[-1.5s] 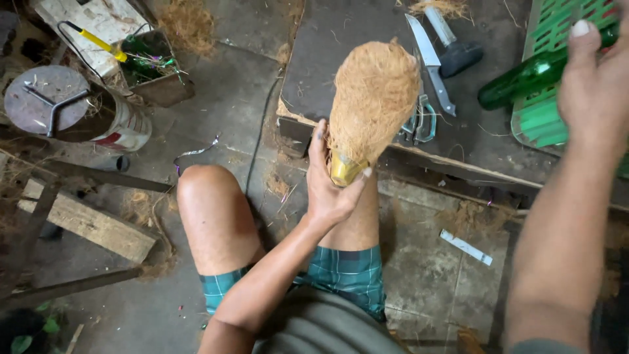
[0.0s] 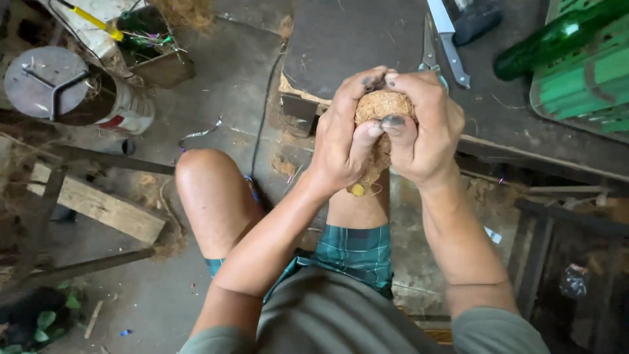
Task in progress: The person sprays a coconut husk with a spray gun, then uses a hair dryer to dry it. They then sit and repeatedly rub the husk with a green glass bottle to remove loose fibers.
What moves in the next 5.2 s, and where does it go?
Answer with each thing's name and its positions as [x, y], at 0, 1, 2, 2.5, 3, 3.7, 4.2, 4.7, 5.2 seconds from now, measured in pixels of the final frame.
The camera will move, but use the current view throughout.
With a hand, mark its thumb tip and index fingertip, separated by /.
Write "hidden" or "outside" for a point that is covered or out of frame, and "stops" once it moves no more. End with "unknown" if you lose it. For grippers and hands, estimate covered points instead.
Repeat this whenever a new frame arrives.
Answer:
coconut fiber-wrapped shoe form: [378, 133] [378, 127] [365, 126] [394, 63] [336, 51] [335, 43] [332, 52] [341, 51] [346, 45]
green glass bottle: [550, 41] [550, 41] [550, 41] [550, 41] [506, 34] [456, 26] [391, 27] [372, 27] [384, 9]
left hand: [373, 126]/[376, 75] [373, 130]/[358, 90] [358, 140]/[349, 103] [369, 133]/[348, 81] [314, 68]/[302, 45] [317, 69]/[298, 51] [315, 70]/[296, 55] [326, 82]/[309, 53] [316, 81]/[317, 51]
right hand: [396, 123]/[395, 81] [413, 122]/[397, 80] [391, 123]/[389, 90] [465, 60]/[452, 26] unknown

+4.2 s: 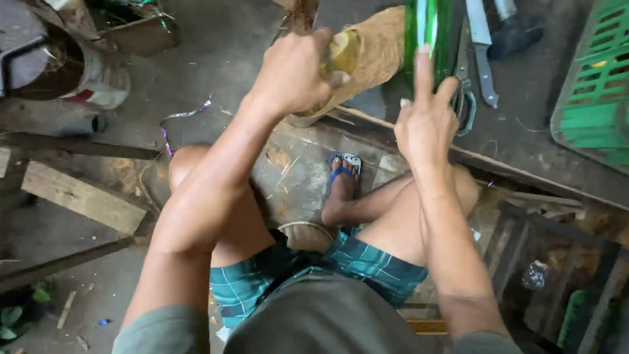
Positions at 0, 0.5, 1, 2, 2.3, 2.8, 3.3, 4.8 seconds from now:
coconut fiber-wrapped shoe form: [359, 59] [368, 59] [380, 57] [372, 53] [378, 52] [381, 54] [356, 43] [315, 51]
green glass bottle: [429, 39] [406, 34] [428, 21] [464, 27] [455, 23] [473, 36] [441, 33] [384, 70]
left hand: [337, 78]/[316, 57] [347, 91]/[332, 56] [339, 92]/[345, 59] [347, 79]/[327, 52] [345, 88]/[335, 57] [346, 88]/[335, 55] [338, 64]/[317, 46] [284, 47]/[289, 53]
right hand: [404, 99]/[434, 43] [411, 103]/[422, 36] [446, 87]/[458, 9] [449, 74]/[480, 41] [453, 70]/[481, 22] [465, 64]/[475, 40] [412, 93]/[458, 48] [361, 130]/[401, 93]

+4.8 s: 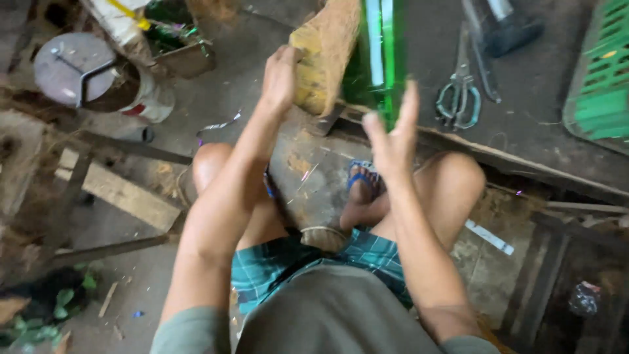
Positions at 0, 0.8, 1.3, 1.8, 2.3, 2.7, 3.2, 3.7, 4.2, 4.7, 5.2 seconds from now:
coconut fiber-wrapped shoe form: [326, 54] [335, 111] [347, 131] [410, 132] [421, 114] [408, 117] [389, 62] [358, 66] [369, 66] [450, 119] [398, 115]
green glass bottle: [381, 57] [388, 102] [497, 58] [526, 67] [510, 90] [495, 109] [471, 58] [388, 38] [467, 44] [533, 49] [497, 60]
left hand: [299, 52]/[304, 58] [309, 114]/[341, 111] [312, 156]/[334, 123] [361, 174]/[354, 127] [370, 151]/[371, 127] [349, 136]/[375, 126] [364, 96]/[354, 63] [352, 89]/[341, 50] [359, 107]/[342, 75] [400, 149]/[388, 103] [350, 81]/[391, 44]
right hand: [368, 119]/[404, 84] [396, 159]/[437, 109] [513, 126]/[508, 84] [543, 135]/[542, 90] [514, 147]/[559, 98] [517, 158]/[563, 111] [468, 107]/[505, 76] [388, 86]/[411, 47] [454, 94]/[472, 71] [465, 128]/[480, 90] [446, 132]/[488, 94]

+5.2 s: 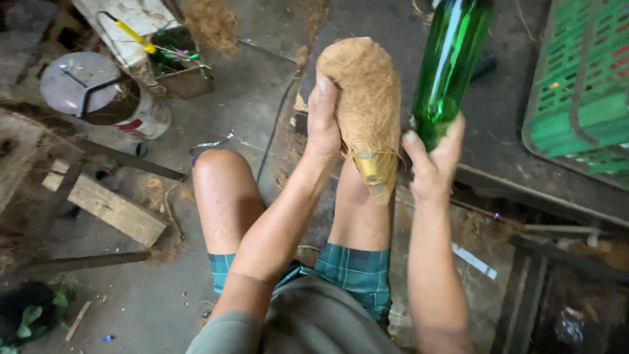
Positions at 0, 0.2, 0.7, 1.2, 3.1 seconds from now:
coconut fiber-wrapped shoe form: [366, 113] [333, 116] [306, 127] [319, 100] [361, 31]
green glass bottle: [449, 71] [456, 100] [527, 102] [510, 101] hidden
left hand: [322, 81]/[358, 54] [271, 86]/[322, 61] [240, 105]/[284, 76] [272, 52]/[314, 60] [370, 71]/[343, 34]
right hand: [411, 132]/[446, 101] [439, 149]/[480, 120] [518, 131]/[555, 116] [498, 131]/[533, 115] unknown

